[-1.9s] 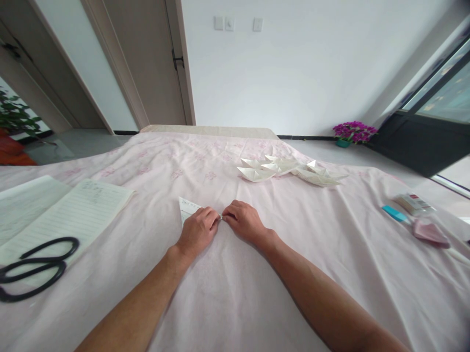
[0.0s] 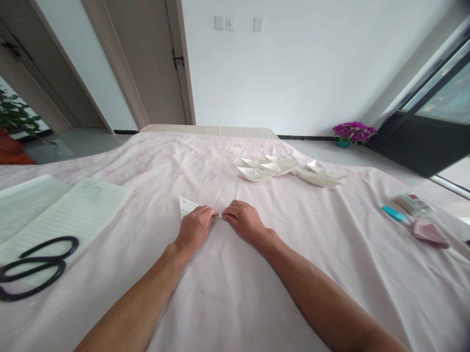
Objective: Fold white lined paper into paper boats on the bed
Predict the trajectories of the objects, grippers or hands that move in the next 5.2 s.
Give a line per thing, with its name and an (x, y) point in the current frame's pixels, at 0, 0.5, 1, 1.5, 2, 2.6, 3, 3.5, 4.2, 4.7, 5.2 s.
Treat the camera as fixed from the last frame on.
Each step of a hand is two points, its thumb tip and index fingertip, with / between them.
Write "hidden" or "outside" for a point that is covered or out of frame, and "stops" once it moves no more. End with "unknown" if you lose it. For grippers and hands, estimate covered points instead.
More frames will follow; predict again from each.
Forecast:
left hand: (213, 216)/(216, 217) (211, 216)/(216, 218) (213, 215)/(216, 217) (214, 217)/(218, 217) (216, 216)/(216, 220) (217, 220)/(217, 222) (213, 224)/(219, 221) (213, 227)/(218, 229) (211, 216)/(203, 201) (207, 210)/(197, 195) (192, 203)/(185, 192)
right hand: (225, 215)/(224, 218) (222, 217)/(222, 220) (224, 215)/(225, 219) (221, 215)/(224, 218) (223, 216)/(225, 218) (224, 219)/(225, 222) (226, 224)/(223, 225) (228, 224)/(227, 227) (223, 225)/(221, 227) (218, 230)/(213, 230) (227, 225)/(227, 228)

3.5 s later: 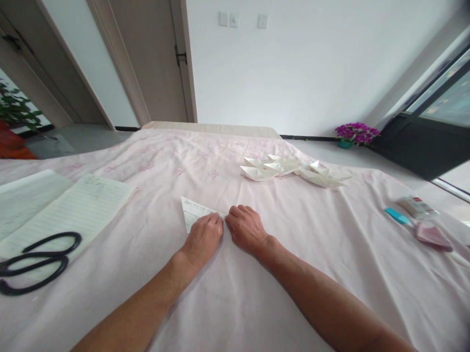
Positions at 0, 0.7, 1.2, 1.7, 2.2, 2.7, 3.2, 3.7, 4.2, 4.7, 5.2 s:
folded white lined paper: (197, 214) (199, 213) (203, 214) (200, 216) (200, 215) (201, 215) (204, 210) (208, 209) (212, 209) (222, 212) (224, 223)
left hand: (216, 226)/(221, 228) (214, 215)/(206, 200) (210, 209)/(200, 194) (195, 201)/(188, 190) (189, 204)/(185, 192) (191, 204)/(189, 189) (202, 202)/(186, 185) (209, 202)/(197, 186) (211, 214)/(204, 188) (211, 219)/(217, 193) (212, 213)/(220, 201)
right hand: (231, 223)/(230, 226) (226, 224)/(224, 226) (221, 229)/(216, 229) (230, 224)/(229, 227) (229, 217)/(227, 219) (223, 220)/(226, 218) (226, 217)/(226, 218) (224, 215)/(221, 223) (226, 215)/(218, 212) (230, 215)/(230, 198) (234, 214)/(222, 207)

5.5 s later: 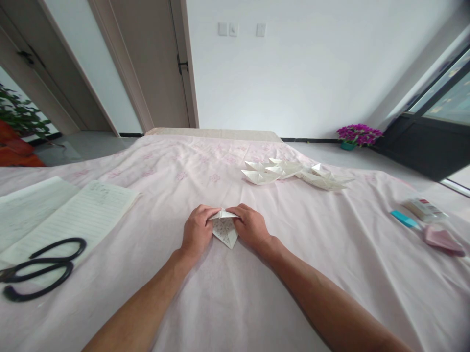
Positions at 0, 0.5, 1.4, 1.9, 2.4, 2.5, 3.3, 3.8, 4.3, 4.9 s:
folded white lined paper: (225, 228) (227, 228) (228, 230) (228, 228) (231, 233) (233, 237) (229, 233) stops
left hand: (209, 220)/(222, 210) (218, 222)/(226, 218) (219, 234)/(227, 220) (222, 234)/(227, 221) (228, 237)/(232, 223) (231, 239)/(235, 227) (230, 245)/(240, 230) (232, 246)/(239, 235) (231, 242)/(235, 229) (228, 244)/(236, 227)
right hand: (238, 220)/(226, 212) (239, 220)/(231, 220) (244, 228)/(229, 227) (244, 225)/(232, 229) (245, 221)/(233, 216) (245, 222)/(235, 218) (235, 217)/(233, 206) (228, 215)/(229, 204) stops

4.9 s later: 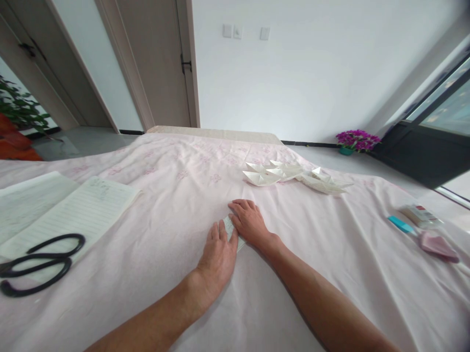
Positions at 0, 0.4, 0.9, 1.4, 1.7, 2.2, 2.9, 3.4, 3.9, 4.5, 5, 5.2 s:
left hand: (229, 244)/(237, 227) (227, 242)/(235, 227) (231, 243)/(231, 222) (233, 243)/(229, 221) (233, 244)/(230, 221) (234, 244)/(231, 221) (234, 244)/(231, 221) (234, 243)/(231, 221) (233, 243)/(232, 221) (231, 245)/(233, 223) (234, 259)/(236, 224) (233, 252)/(236, 228)

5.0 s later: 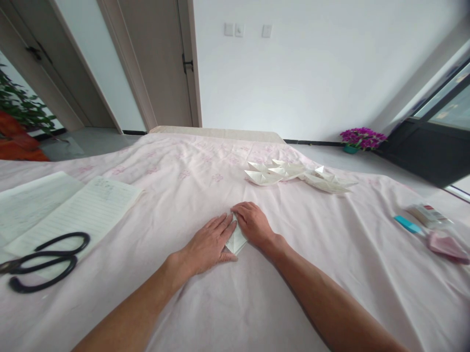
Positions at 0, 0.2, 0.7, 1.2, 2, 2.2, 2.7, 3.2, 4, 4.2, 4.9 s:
folded white lined paper: (234, 237) (234, 235) (232, 233) (229, 232) (228, 229) stops
left hand: (236, 258)/(237, 223) (234, 251)/(238, 227) (221, 231)/(234, 223) (221, 230)/(232, 224) (219, 224)/(227, 220) (218, 224)/(224, 221) (215, 224)/(213, 226) (214, 225)/(208, 227) (214, 218)/(212, 222) (213, 218)/(210, 222) (210, 217)/(208, 222)
right hand: (237, 214)/(231, 212) (238, 215)/(231, 213) (240, 217)/(230, 215) (233, 237)/(227, 227) (237, 226)/(229, 220) (241, 220)/(234, 221) (241, 219)/(242, 221) (242, 217)/(246, 220) stops

